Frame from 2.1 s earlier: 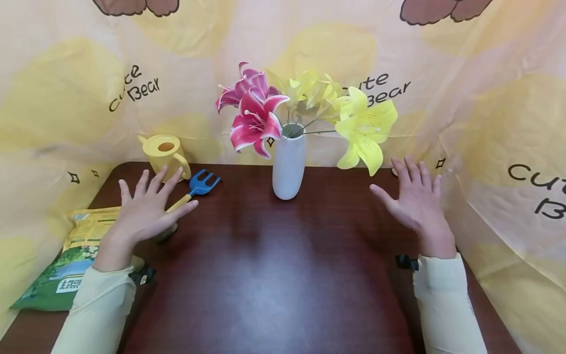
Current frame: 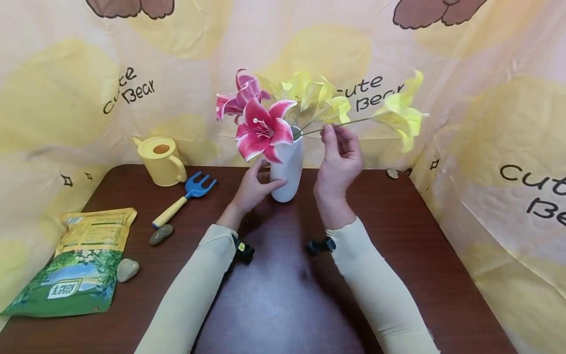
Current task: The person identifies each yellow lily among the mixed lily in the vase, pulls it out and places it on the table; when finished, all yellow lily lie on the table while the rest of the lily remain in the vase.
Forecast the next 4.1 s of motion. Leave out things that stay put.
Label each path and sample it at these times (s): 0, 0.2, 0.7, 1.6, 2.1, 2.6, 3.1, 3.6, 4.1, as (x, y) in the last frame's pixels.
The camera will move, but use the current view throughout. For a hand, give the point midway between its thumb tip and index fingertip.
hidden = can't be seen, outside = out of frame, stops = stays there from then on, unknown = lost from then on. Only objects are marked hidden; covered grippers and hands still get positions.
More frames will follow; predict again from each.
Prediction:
yellow lily with long stem: (398, 114) (427, 95) (403, 67) (334, 155) (320, 167) (321, 168) (313, 170) stops
yellow lily: (333, 106) (333, 106) (333, 106) (333, 106) (333, 106) (333, 106) (333, 106) (307, 111) (325, 104)
right hand: (334, 124) (351, 118) (363, 126) (340, 189) (329, 199) (331, 199) (311, 153) (298, 129) (312, 119)

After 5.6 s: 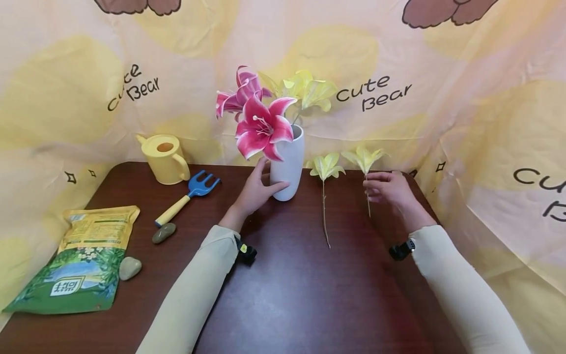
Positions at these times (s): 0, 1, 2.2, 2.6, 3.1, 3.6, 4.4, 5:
yellow lily: (364, 159) (348, 174) stops
yellow lily: (314, 92) (314, 92) (316, 94) (318, 93) (363, 54) (394, 95) (385, 163) (372, 171)
right hand: (369, 180) (353, 192) (301, 116) (303, 113) (341, 85) (385, 125) (387, 183) (377, 191)

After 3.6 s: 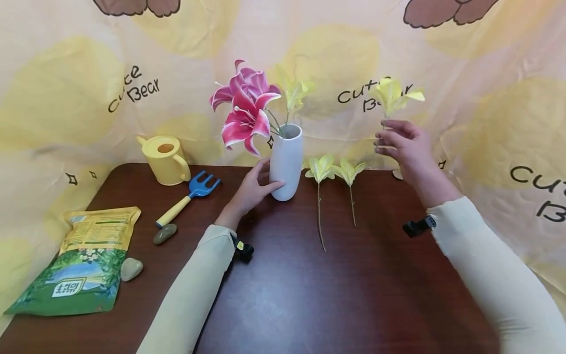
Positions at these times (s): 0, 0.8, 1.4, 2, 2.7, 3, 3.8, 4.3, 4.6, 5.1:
yellow lily: (394, 96) (385, 165) (372, 172) stops
yellow lily: (293, 91) (293, 91) (293, 91) (293, 91) (293, 91) (310, 98) (320, 77) (384, 60) (412, 106) (416, 157)
right hand: (385, 126) (388, 184) (378, 191) (383, 178) (299, 119) (293, 119) (306, 99) (371, 95) (406, 132) (412, 177)

